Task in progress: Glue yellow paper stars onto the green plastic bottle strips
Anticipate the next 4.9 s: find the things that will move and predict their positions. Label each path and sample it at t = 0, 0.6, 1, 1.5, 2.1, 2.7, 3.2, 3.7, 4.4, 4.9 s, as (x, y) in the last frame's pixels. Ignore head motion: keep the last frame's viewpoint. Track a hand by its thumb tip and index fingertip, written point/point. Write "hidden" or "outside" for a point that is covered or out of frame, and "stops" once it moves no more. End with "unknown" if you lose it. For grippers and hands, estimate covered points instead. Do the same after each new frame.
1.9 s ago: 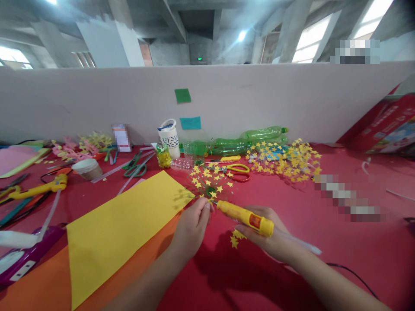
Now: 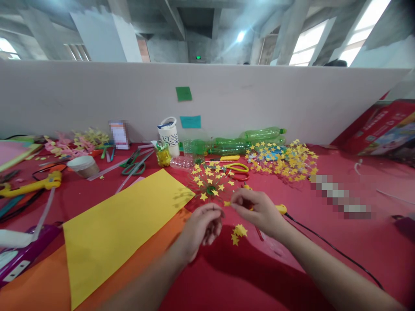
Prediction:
small yellow paper star: (227, 204) (222, 203) (222, 203) (221, 203) (221, 201) (220, 199) (221, 201) stops
left hand: (219, 214)/(223, 217) (223, 221)/(222, 200) (223, 222)/(222, 199) (222, 223)/(223, 201) (221, 220)/(221, 200) (221, 217)/(220, 198) (221, 219)/(221, 200) stops
right hand: (234, 207)/(234, 211) (231, 204)/(227, 206) (228, 202)/(228, 204) (228, 201)/(229, 203) (233, 204)/(227, 200) (231, 212)/(223, 203) (226, 204)/(226, 209) (225, 204)/(225, 207) (227, 203)/(228, 206) (229, 203)/(229, 202)

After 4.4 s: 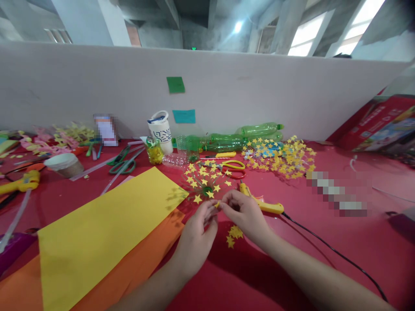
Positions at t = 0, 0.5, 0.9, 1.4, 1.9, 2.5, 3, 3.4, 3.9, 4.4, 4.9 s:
green plastic strip sprig with yellow stars: (206, 181) (206, 181) (207, 182) (207, 182) (207, 182) (206, 180) (204, 180) (205, 179) (201, 180) (197, 185) (202, 181)
left hand: (218, 220)/(219, 202) (217, 220)/(220, 201) (217, 220)/(219, 202) (218, 220)/(219, 201) (218, 223)/(222, 203) (217, 221)/(220, 202) (218, 218)/(217, 201) (217, 217)/(215, 199) (217, 217)/(212, 196) (213, 215)/(214, 198) (212, 213)/(215, 198)
right hand: (222, 205)/(224, 208) (224, 204)/(224, 203) (225, 207)/(221, 202) (224, 207)/(218, 199) (226, 210)/(223, 209) (226, 208)/(220, 204) (224, 213)/(216, 203) (226, 212)/(217, 203) (235, 198)/(228, 191) (223, 193)/(219, 188) (228, 191)/(223, 188)

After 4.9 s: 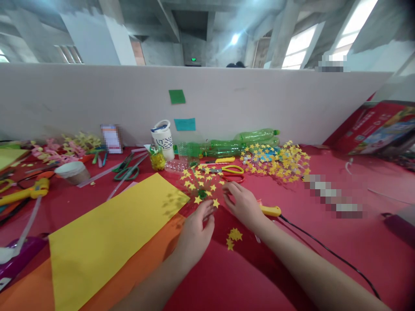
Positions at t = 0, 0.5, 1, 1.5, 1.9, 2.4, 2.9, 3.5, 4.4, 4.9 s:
yellow hot glue gun: (258, 206) (258, 206) (258, 206) (258, 206) (258, 206) (258, 206) (258, 206) (249, 204) (247, 214) (247, 215)
small yellow paper star: hidden hidden hidden hidden (230, 232) (226, 224) (225, 225) (219, 218) (206, 205) (206, 204)
left hand: (212, 216)/(215, 202) (212, 221)/(215, 202) (205, 215)/(209, 204) (217, 230)/(223, 230) (224, 249)/(234, 246) (227, 225)/(228, 239) (227, 224)/(226, 237) (216, 219)/(218, 230) (204, 207)/(208, 216) (205, 207)/(208, 216)
right hand: (226, 195)/(222, 192) (225, 196)/(223, 195) (228, 196)/(226, 194) (240, 223)/(238, 227) (238, 232)/(235, 235) (233, 220)/(230, 224) (229, 224)/(230, 229) (264, 211)/(256, 207) (241, 226)/(235, 223) (240, 225)/(236, 227)

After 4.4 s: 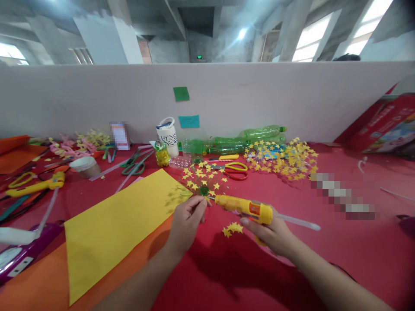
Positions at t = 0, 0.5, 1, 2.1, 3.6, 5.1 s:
yellow hot glue gun: (248, 209) (247, 209) (247, 209) (258, 192) (254, 203) (254, 203)
small yellow paper star: (207, 199) (207, 198) (207, 198) (209, 199) (217, 199) (209, 205)
left hand: (205, 201)/(209, 210) (206, 201)/(209, 209) (205, 201)/(209, 209) (207, 203)/(210, 212) (208, 222)/(207, 232) (208, 210)/(212, 201)
right hand: (241, 220)/(235, 217) (240, 219)/(236, 221) (240, 220)/(235, 220) (251, 202)/(253, 201) (223, 205)/(221, 207) (215, 207)/(215, 207)

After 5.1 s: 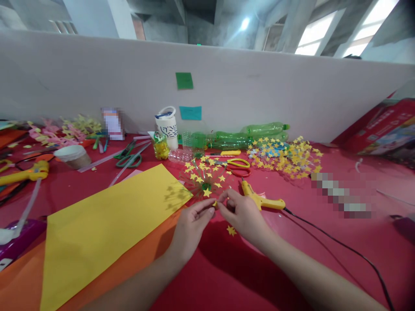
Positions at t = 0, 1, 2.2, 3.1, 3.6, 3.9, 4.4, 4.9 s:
green plastic strip sprig with yellow stars: (206, 177) (196, 180) (198, 185) (215, 177) stops
orange paper sheets: (119, 268) (119, 268) (119, 268) (119, 268) (119, 268) (119, 268) outside outside
left hand: (214, 208)/(217, 199) (213, 207)/(216, 198) (215, 213)/(216, 206) (208, 214)/(210, 201) (175, 240)/(165, 206) (175, 233)/(170, 207) (173, 220)/(173, 202) (167, 208)/(164, 194)
right hand: (221, 205)/(221, 205) (224, 216)/(215, 207) (218, 174)/(215, 172) (239, 184)/(237, 181) (239, 185)/(239, 184) stops

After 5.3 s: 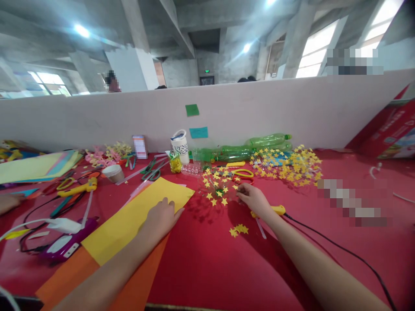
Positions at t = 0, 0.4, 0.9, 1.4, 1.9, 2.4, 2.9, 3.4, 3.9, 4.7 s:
yellow hot glue gun: (260, 211) (260, 211) (260, 211) (260, 211) (260, 211) (260, 211) (260, 211) (260, 211) (260, 211) (256, 203)
large yellow paper sheet: (137, 215) (137, 217) (146, 201) (144, 198) (144, 202) (131, 225) stops
left hand: (182, 208)/(172, 209) (169, 248)/(176, 219) (164, 237)/(171, 210) (164, 219)/(162, 199) (156, 220)/(156, 224) (164, 225)/(171, 214) (200, 215)/(201, 217) (202, 204)/(202, 192) (200, 183)/(205, 188) (203, 177)/(212, 183)
right hand: (239, 194)/(239, 193) (239, 194)/(239, 193) (241, 195)/(239, 193) (239, 194)/(238, 193) (237, 193)/(237, 193) (238, 194)/(238, 193) (236, 192)/(237, 191) (235, 196)/(235, 192) (241, 200)/(237, 196) (276, 209)/(260, 198)

